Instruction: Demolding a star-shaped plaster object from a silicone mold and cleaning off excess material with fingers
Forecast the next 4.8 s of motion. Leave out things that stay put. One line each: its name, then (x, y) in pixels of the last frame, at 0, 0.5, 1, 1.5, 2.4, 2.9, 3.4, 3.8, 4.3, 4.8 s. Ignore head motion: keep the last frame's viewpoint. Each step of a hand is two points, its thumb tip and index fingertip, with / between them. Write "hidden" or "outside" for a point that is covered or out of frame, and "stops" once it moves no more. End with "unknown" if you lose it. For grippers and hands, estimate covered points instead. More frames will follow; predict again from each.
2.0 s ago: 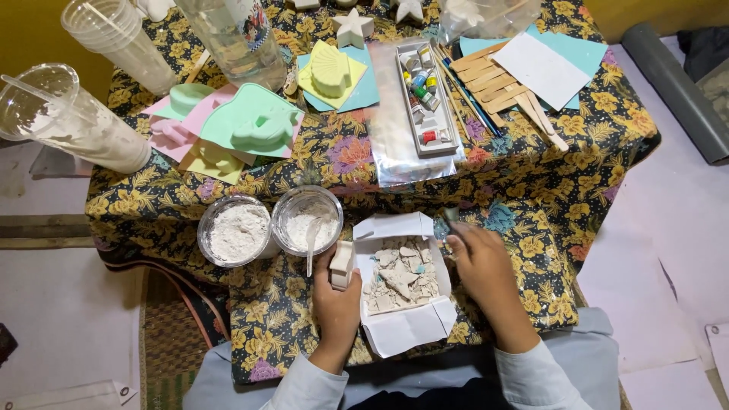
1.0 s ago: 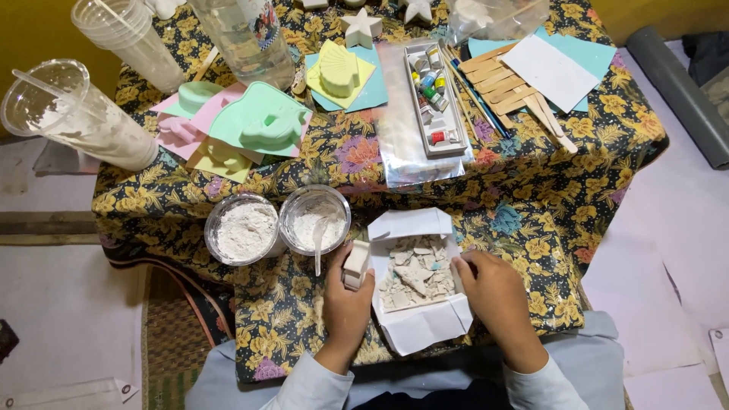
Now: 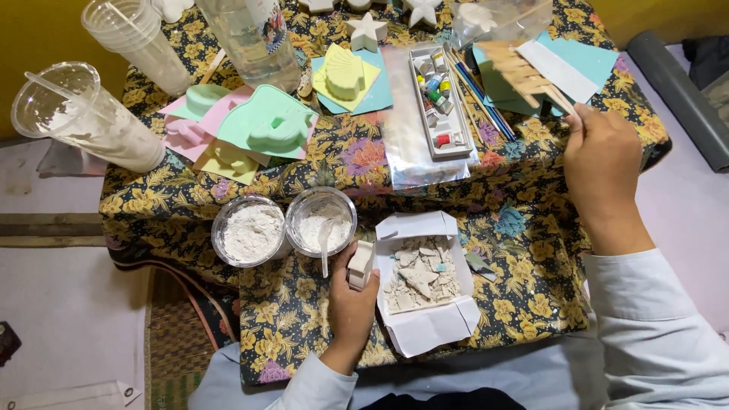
white plaster dolphin figure: (361, 263) (361, 264) (360, 265) (362, 263) (360, 263) (362, 262) (360, 262) (359, 261) (377, 275) (366, 265)
woven popsicle-stick fan: (522, 72) (548, 36) (627, 19) (541, 63) (608, 26) (526, 64) stops
white paper sheet: (559, 71) (553, 90) stops
light blue paper sheet: (587, 61) (587, 61) (587, 61) (587, 61) (579, 47) (586, 67) stops
left hand: (375, 276)/(355, 245) (374, 277)/(354, 247) (373, 276)/(352, 247) (374, 277)/(354, 245) (373, 276)/(354, 246) (375, 275)/(357, 245) (374, 274)/(356, 244) (372, 273)/(355, 243) (389, 284)/(374, 255) (380, 272)/(359, 244)
right hand: (576, 117)/(579, 106) (601, 92)/(586, 103) (654, 74)/(636, 64) (550, 115)/(574, 95) (618, 71)/(617, 52) (539, 99)/(560, 78) (519, 120)/(544, 65) (519, 120)/(543, 56) (520, 106)/(530, 68) (426, 301)/(423, 298)

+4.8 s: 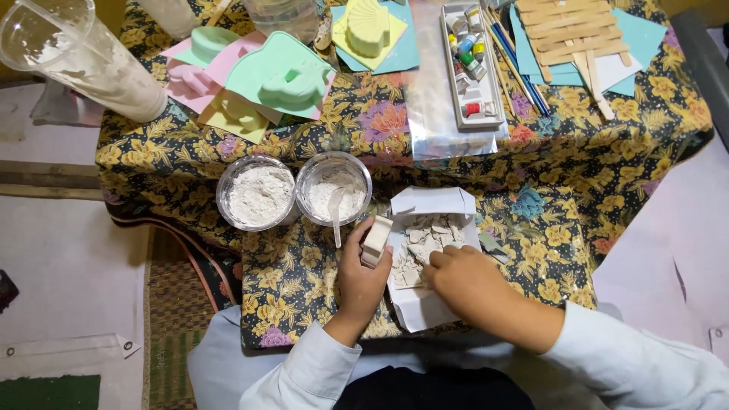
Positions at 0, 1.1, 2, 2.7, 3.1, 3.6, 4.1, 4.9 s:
white plaster dolphin figure: (376, 240) (379, 243) (432, 205) (432, 194) (429, 193) (423, 189) stops
plaster-coated scraping stick: hidden (482, 206) (474, 179) (468, 180) (463, 175) (455, 183) (444, 188) (439, 192)
left hand: (390, 248)/(369, 218) (392, 250)/(370, 220) (414, 197)/(426, 178) (416, 194)/(424, 169) (413, 190)/(422, 162) (403, 186)/(413, 159) stops
right hand: (437, 280)/(434, 276) (480, 218)/(484, 216) (486, 182)/(482, 171) (474, 181)/(472, 173) (469, 178)/(466, 172) (465, 184)/(459, 178) (457, 187)/(454, 183) (450, 196)/(448, 190)

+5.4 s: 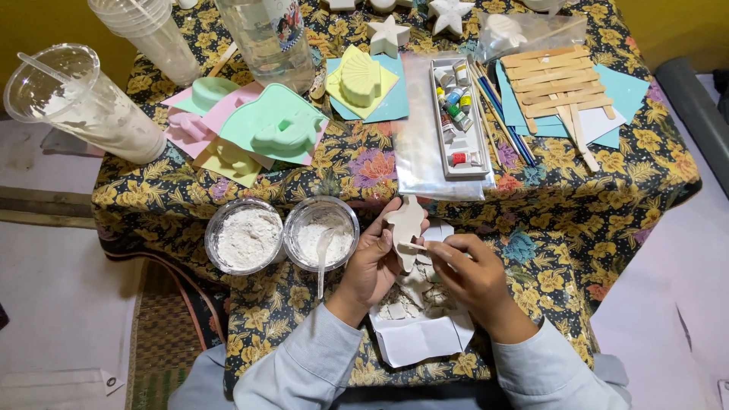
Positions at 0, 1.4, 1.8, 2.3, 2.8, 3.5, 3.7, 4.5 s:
plaster-coated scraping stick: (421, 247) (417, 249) (425, 253) (420, 247) (421, 247) (419, 245) (420, 241) (437, 234)
right hand: (432, 247)/(428, 243) (430, 247)/(428, 246) (433, 254)/(435, 236) (426, 250)/(426, 242) (426, 248)/(427, 237) (426, 248)/(421, 233) (429, 245)/(424, 231) (442, 238)/(439, 223)

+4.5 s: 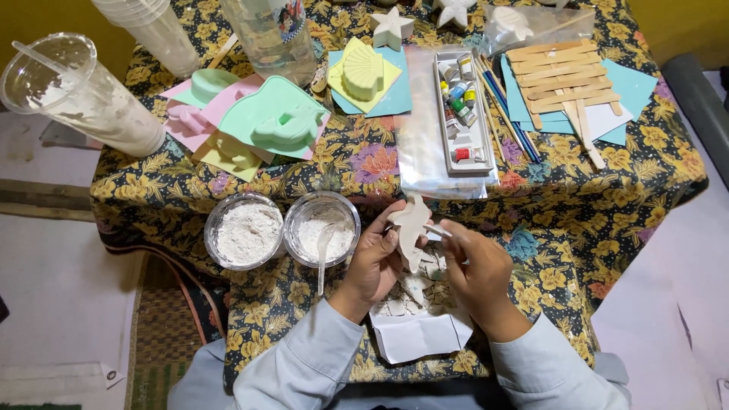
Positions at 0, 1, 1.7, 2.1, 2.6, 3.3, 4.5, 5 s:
white plaster dolphin figure: (411, 229) (405, 234) (443, 259) (440, 254) (413, 242) (407, 237) stops
plaster-coated scraping stick: (440, 232) (421, 247) (492, 231) (497, 230) (443, 229) (427, 241) (427, 232) (424, 232)
left hand: (393, 232)/(401, 205) (384, 230)/(398, 206) (445, 274)/(431, 261) (439, 269)/(424, 252) (391, 233)/(413, 208) (383, 229)/(401, 207) (391, 236)/(407, 209) (389, 237)/(401, 208)
right hand: (444, 236)/(441, 221) (436, 246)/(428, 239) (497, 237)/(493, 223) (503, 236)/(496, 219) (454, 229)/(448, 228) (439, 238)/(431, 240) (442, 240)/(429, 228) (434, 243)/(426, 230)

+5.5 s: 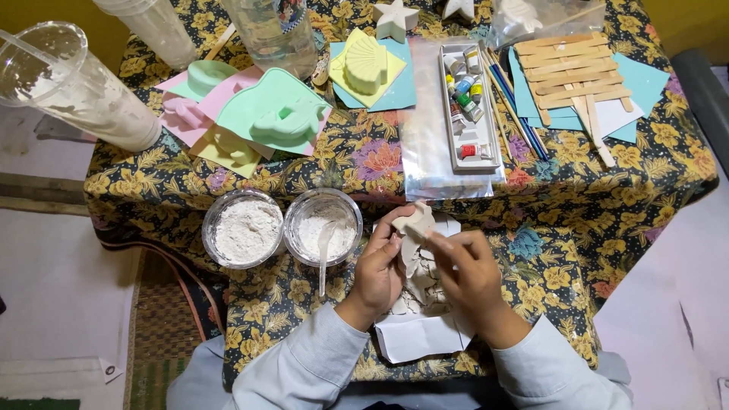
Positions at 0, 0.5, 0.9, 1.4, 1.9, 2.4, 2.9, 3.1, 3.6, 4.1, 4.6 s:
plaster-coated scraping stick: (421, 233) (419, 236) (420, 235) (413, 240) (410, 247) (407, 251) (412, 245) (406, 259) (405, 262) (412, 247) (405, 259)
right hand: (434, 245)/(427, 238) (434, 249)/(424, 240) (434, 243)/(425, 236) (433, 242)/(421, 236) (433, 248)/(421, 248) (432, 250)/(419, 249) (439, 247)/(424, 243) (434, 255)/(416, 254) (431, 256)/(417, 259) (441, 245)/(425, 242) (430, 254)/(415, 255)

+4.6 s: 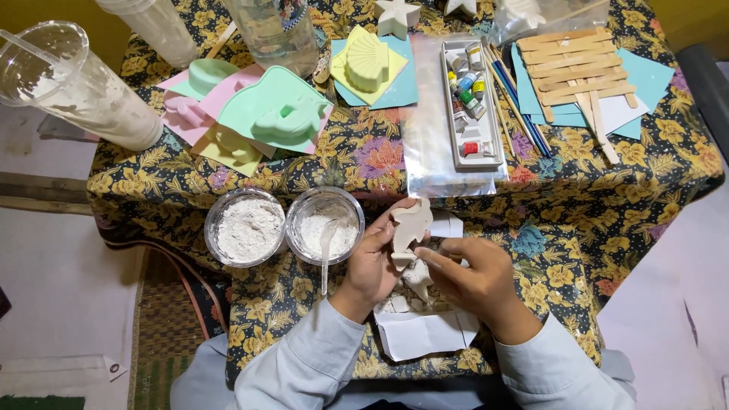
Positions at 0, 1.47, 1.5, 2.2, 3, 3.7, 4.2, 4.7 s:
plaster-coated scraping stick: (408, 256) (405, 263) (403, 267) (423, 264) (428, 254) (428, 255) (427, 245) (429, 246)
left hand: (391, 225)/(408, 199) (390, 223)/(408, 196) (390, 223)/(407, 196) (382, 218)/(389, 190) (385, 221)/(395, 193) (386, 221)/(397, 192) (390, 223)/(402, 195) (391, 225)/(403, 196)
right hand: (433, 252)/(419, 252) (430, 261)/(418, 260) (429, 263)/(417, 261) (434, 270)/(437, 259) (434, 256)/(439, 255) (433, 257)/(440, 256) (436, 248)/(443, 247) (436, 248)/(444, 249)

